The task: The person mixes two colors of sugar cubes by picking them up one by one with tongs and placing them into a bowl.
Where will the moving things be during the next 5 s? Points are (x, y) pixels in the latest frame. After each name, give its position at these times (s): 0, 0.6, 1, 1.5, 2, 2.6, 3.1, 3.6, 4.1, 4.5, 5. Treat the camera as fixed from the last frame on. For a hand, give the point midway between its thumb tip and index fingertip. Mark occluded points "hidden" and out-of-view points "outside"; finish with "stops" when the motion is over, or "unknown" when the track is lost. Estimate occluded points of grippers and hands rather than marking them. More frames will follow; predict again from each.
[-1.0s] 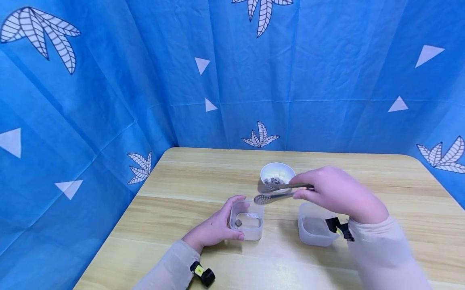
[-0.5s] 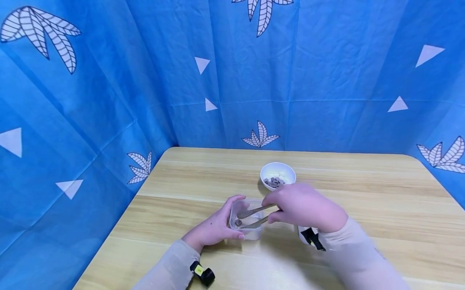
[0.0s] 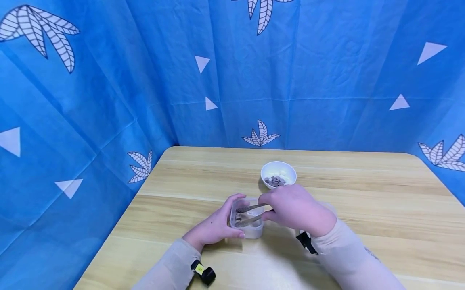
metal tongs: (252, 214) (253, 214) (253, 216) (256, 212) (277, 187) (306, 172) (308, 176) (300, 178) (277, 194) (262, 206) (255, 213)
brown sugar cube: (238, 221) (239, 222) (239, 222) (241, 219) (257, 190) (287, 173) hidden hidden hidden hidden hidden
right hand: (260, 216) (261, 215) (261, 219) (263, 215) (283, 188) (313, 173) (316, 178) (309, 178) (285, 194) (269, 207) (261, 215)

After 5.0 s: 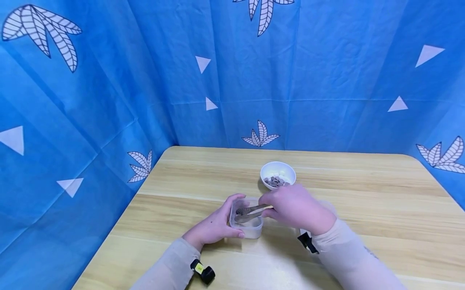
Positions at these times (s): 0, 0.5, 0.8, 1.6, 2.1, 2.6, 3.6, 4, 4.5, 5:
metal tongs: (254, 212) (257, 209) (265, 197) (289, 178) (287, 195) (286, 193) (287, 192) (299, 174) (298, 176) (309, 166)
brown sugar cube: (239, 213) (241, 214) (248, 201) (272, 193) (272, 193) (272, 193) (272, 194) (281, 175) hidden hidden
right hand: (261, 214) (263, 211) (273, 198) (295, 181) (292, 196) (289, 195) (293, 194) (307, 177) (309, 179) (320, 169)

